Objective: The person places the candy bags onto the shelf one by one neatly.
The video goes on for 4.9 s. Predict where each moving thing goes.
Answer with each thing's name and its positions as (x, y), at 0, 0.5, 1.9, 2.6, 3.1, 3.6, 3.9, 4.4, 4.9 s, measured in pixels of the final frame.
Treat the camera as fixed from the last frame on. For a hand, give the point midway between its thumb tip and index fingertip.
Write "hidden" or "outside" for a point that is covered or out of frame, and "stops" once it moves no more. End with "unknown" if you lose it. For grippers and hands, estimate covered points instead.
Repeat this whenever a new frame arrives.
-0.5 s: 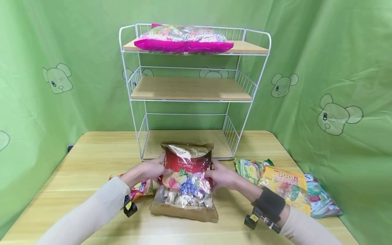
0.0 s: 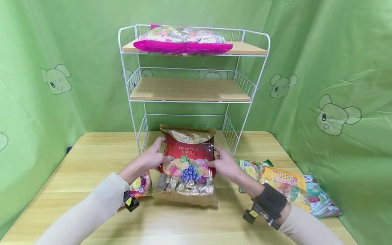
red and gold mixed fruit candy bag: (187, 167) (189, 158) (191, 87) (195, 89) (195, 91) (191, 88) (185, 84) (175, 81) (174, 81)
left hand: (179, 149) (178, 144) (169, 72) (196, 101) (195, 101) (194, 99) (187, 92) (176, 85) (173, 84)
right hand: (219, 155) (223, 145) (225, 78) (225, 81) (228, 78) (223, 104) (216, 98) (203, 90) (198, 91)

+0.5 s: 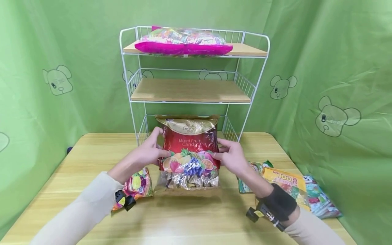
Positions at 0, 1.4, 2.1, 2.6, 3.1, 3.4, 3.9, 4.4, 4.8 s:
red and gold mixed fruit candy bag: (189, 159) (192, 88) (195, 90) (195, 92) (191, 89) (185, 85) (175, 82) stops
left hand: (178, 144) (170, 73) (196, 102) (195, 102) (194, 100) (187, 93) (177, 86) (174, 85) (171, 90)
right hand: (223, 146) (225, 80) (225, 82) (228, 79) (224, 105) (216, 99) (204, 91) (198, 92) (197, 95)

